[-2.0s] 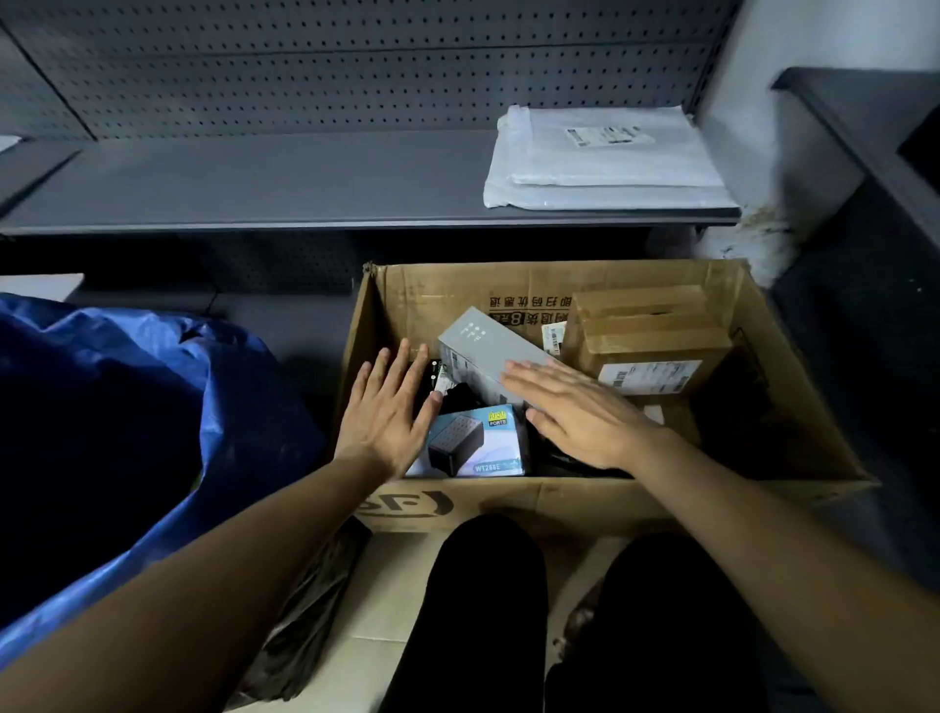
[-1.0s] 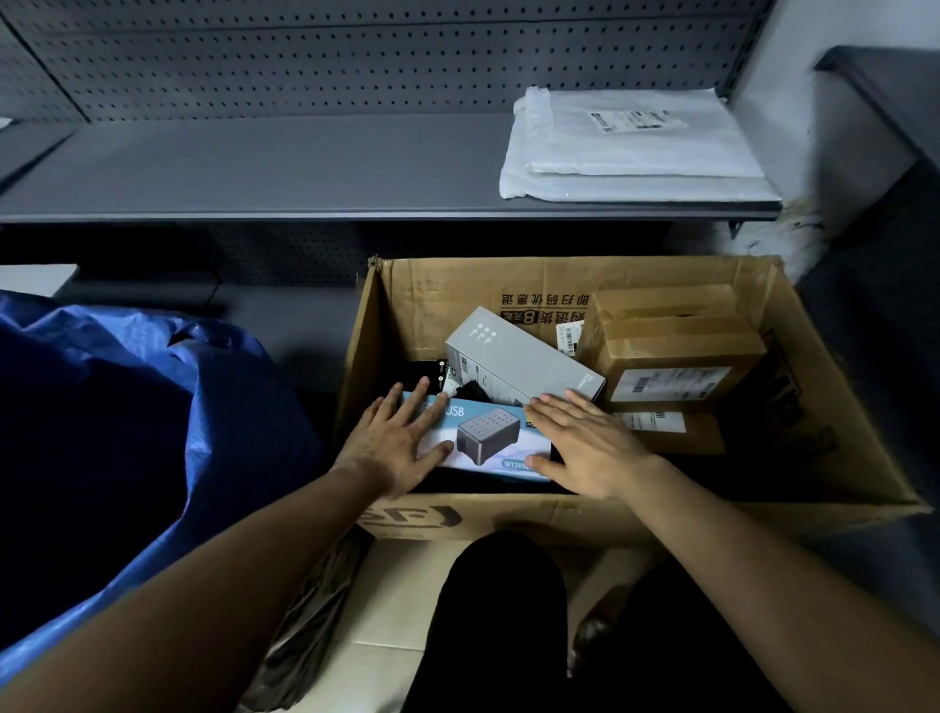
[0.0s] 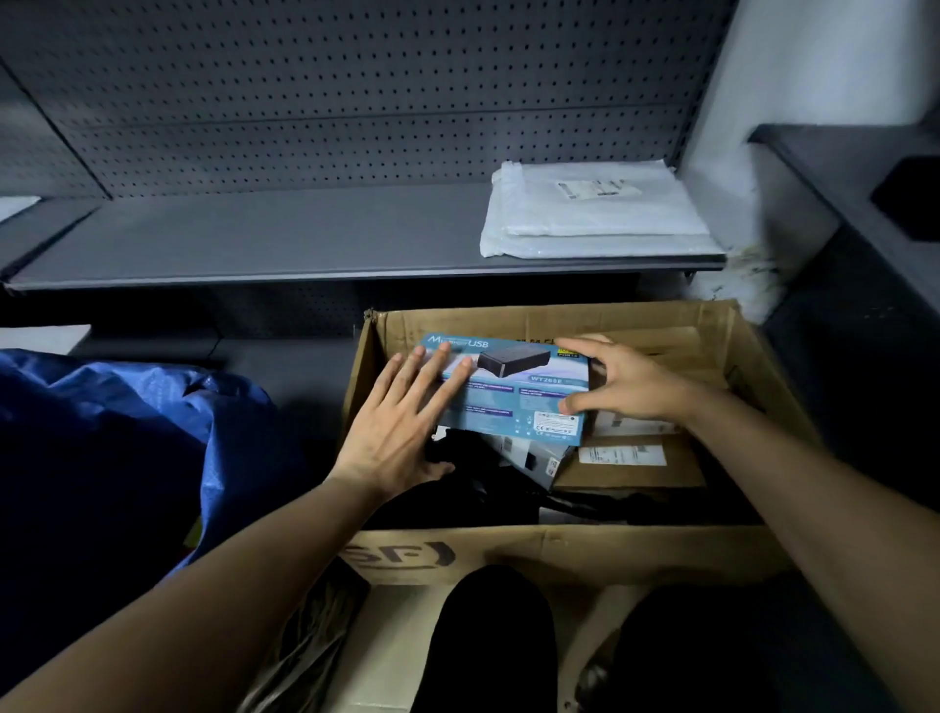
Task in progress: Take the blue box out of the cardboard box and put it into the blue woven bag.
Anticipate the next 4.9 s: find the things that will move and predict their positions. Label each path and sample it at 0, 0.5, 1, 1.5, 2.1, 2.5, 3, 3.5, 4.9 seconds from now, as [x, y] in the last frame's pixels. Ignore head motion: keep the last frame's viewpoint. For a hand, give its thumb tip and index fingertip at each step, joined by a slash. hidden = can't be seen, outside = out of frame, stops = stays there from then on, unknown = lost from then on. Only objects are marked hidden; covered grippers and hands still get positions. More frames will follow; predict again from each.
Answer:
blue product box: [502, 388] [520, 369] [540, 357] [549, 377] [633, 370] [787, 391] [866, 390] [870, 394] [841, 373]
left hand: [450, 469]/[460, 359] [429, 405]/[455, 318] [464, 414]/[466, 307] [447, 401]/[459, 293] [546, 434]/[541, 308] [669, 448]/[672, 315] [727, 446]/[745, 317] [741, 445]/[757, 318] [728, 414]/[749, 292]
right hand: [560, 411]/[553, 342] [570, 396]/[578, 293] [585, 397]/[591, 294] [604, 361]/[596, 288] [692, 419]/[719, 299] [830, 449]/[898, 316] outside outside outside

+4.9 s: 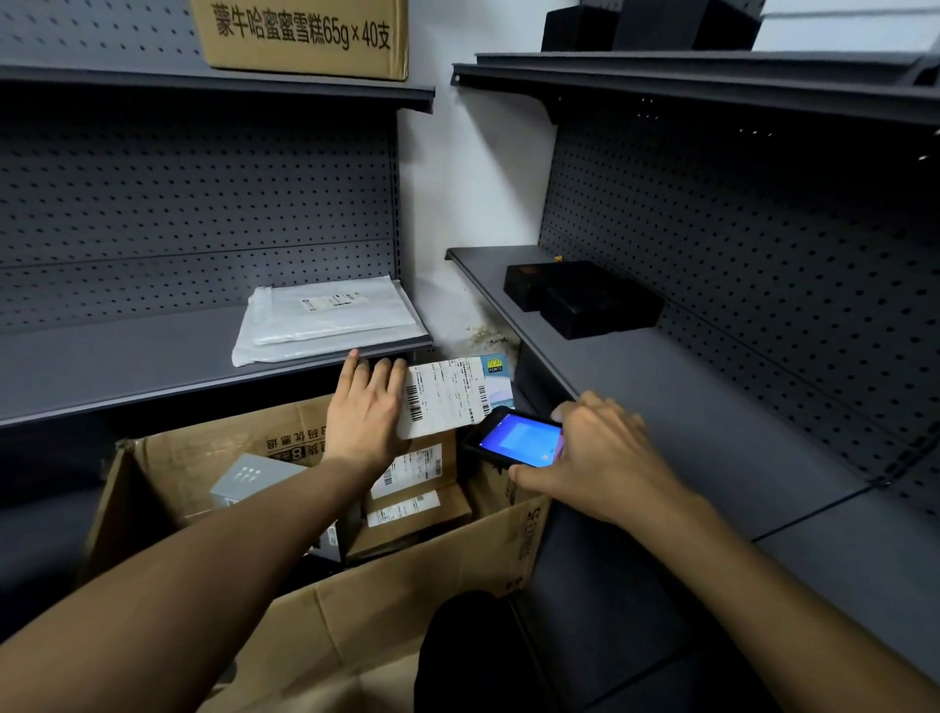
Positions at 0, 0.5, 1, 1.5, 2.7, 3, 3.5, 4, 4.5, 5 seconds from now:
blue product box: [445, 394] [446, 396] [453, 405] [456, 410] [132, 433] outside outside outside outside outside
black handheld scanner phone: [529, 442] [546, 435] [649, 419] [666, 432] hidden hidden hidden hidden hidden hidden
left hand: [409, 438]/[395, 356] [415, 442]/[396, 358] [408, 466]/[392, 378] [409, 467]/[394, 380] [96, 523]/[33, 408] outside outside outside outside outside
right hand: [507, 468]/[550, 419] [524, 457]/[571, 420] [626, 430]/[677, 427] [640, 444]/[694, 433] [228, 452]/[205, 352] [20, 496]/outside outside outside outside outside

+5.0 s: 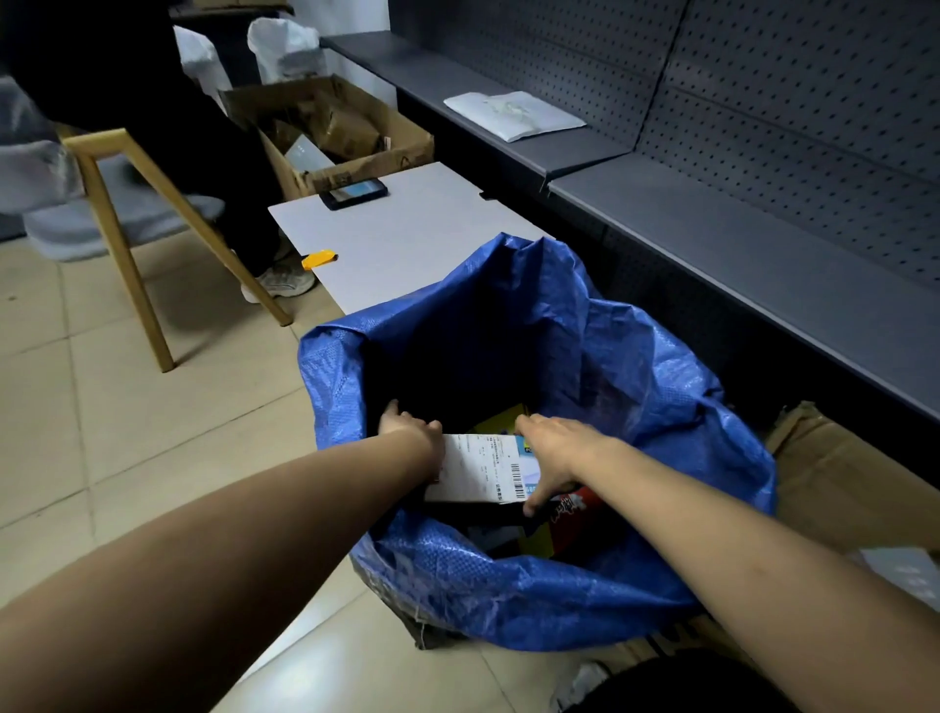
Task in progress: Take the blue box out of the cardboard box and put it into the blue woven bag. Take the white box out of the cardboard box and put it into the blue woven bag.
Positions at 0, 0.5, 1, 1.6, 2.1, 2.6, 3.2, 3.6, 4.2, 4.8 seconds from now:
blue product box: [482, 469] [482, 514] hidden hidden hidden hidden hidden hidden hidden hidden
white-grey product box: [903, 573] [903, 573] [903, 573] [903, 573] [903, 573] [903, 573] [916, 646] [871, 675] [830, 648] [845, 665]
left hand: [426, 459]/[428, 419] [481, 481]/[467, 373] [586, 450]/[555, 354] [858, 573]/[832, 438] outside outside outside outside [886, 677]/outside [866, 684]/outside
right hand: [527, 517]/[522, 437] [506, 498]/[517, 397] [617, 469]/[657, 365] outside outside outside outside outside outside outside

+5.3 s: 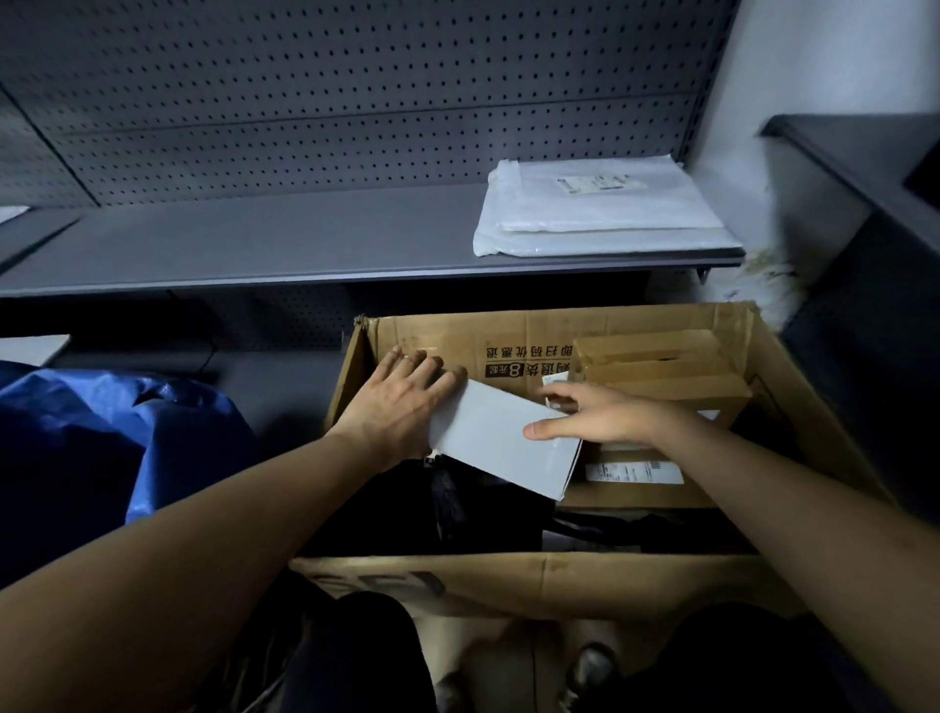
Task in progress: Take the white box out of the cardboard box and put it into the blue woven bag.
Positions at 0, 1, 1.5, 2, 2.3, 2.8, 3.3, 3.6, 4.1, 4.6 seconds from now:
white-grey product box: [499, 437] [518, 370] [525, 359] [574, 331] [661, 319] [858, 342] [854, 346] [875, 362] [868, 352] [842, 351]
left hand: [439, 438]/[461, 357] [446, 446]/[449, 289] [446, 419]/[450, 268] [503, 420]/[493, 237] [588, 427]/[603, 220] [757, 444]/[846, 208] [774, 453]/[813, 240] [797, 459]/[838, 254] [790, 438]/[843, 243] [765, 427]/[818, 240]
right hand: [523, 433]/[531, 389] [596, 372]/[582, 294] [594, 346]/[588, 255] [634, 435]/[680, 240] [753, 436]/[827, 226] outside outside outside outside outside

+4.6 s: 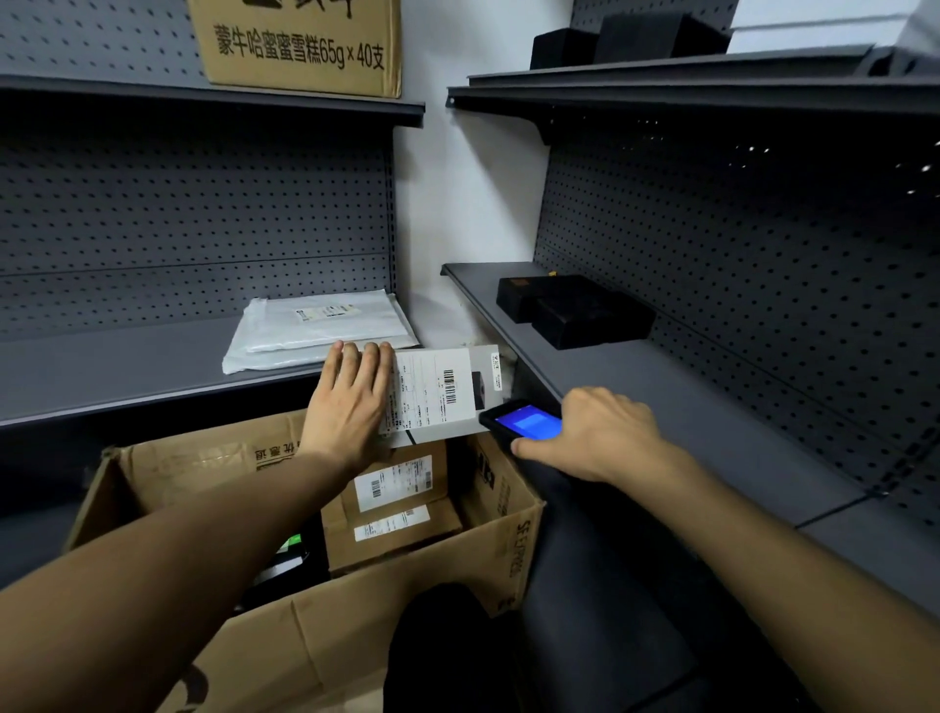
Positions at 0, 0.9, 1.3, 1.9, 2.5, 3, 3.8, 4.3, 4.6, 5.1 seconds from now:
white-grey product box: [438, 394] [449, 399] [453, 400] [441, 401] [216, 380] outside outside outside outside outside
black handheld scanner phone: [535, 426] [640, 429] [641, 435] [656, 436] stops
left hand: [395, 444]/[379, 340] [409, 459]/[390, 347] [408, 464]/[388, 353] [366, 479]/[370, 343] [134, 481]/[99, 322] outside outside outside outside outside
right hand: [510, 444]/[571, 430] [618, 438]/[670, 434] [617, 443]/[671, 431] [485, 462]/[485, 329] [287, 443]/[267, 299] outside outside outside outside outside

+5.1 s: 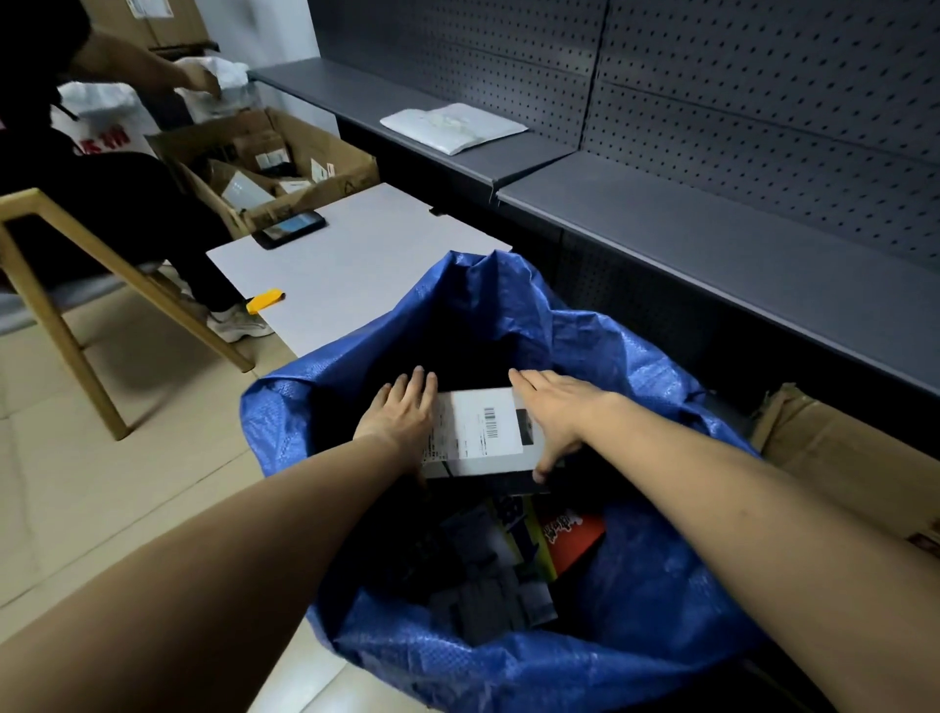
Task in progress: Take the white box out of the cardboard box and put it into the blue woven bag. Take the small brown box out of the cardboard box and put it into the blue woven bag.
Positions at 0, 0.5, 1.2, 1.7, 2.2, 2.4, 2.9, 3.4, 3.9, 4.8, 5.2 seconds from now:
white-grey product box: [479, 435] [487, 527] [487, 527] hidden hidden hidden hidden hidden hidden hidden hidden
left hand: [431, 477]/[430, 363] [479, 481]/[474, 355] [631, 442]/[619, 307] outside outside outside outside outside outside outside outside
right hand: [533, 479]/[512, 361] [547, 489]/[528, 367] [730, 460]/[764, 332] outside outside outside outside outside outside outside outside

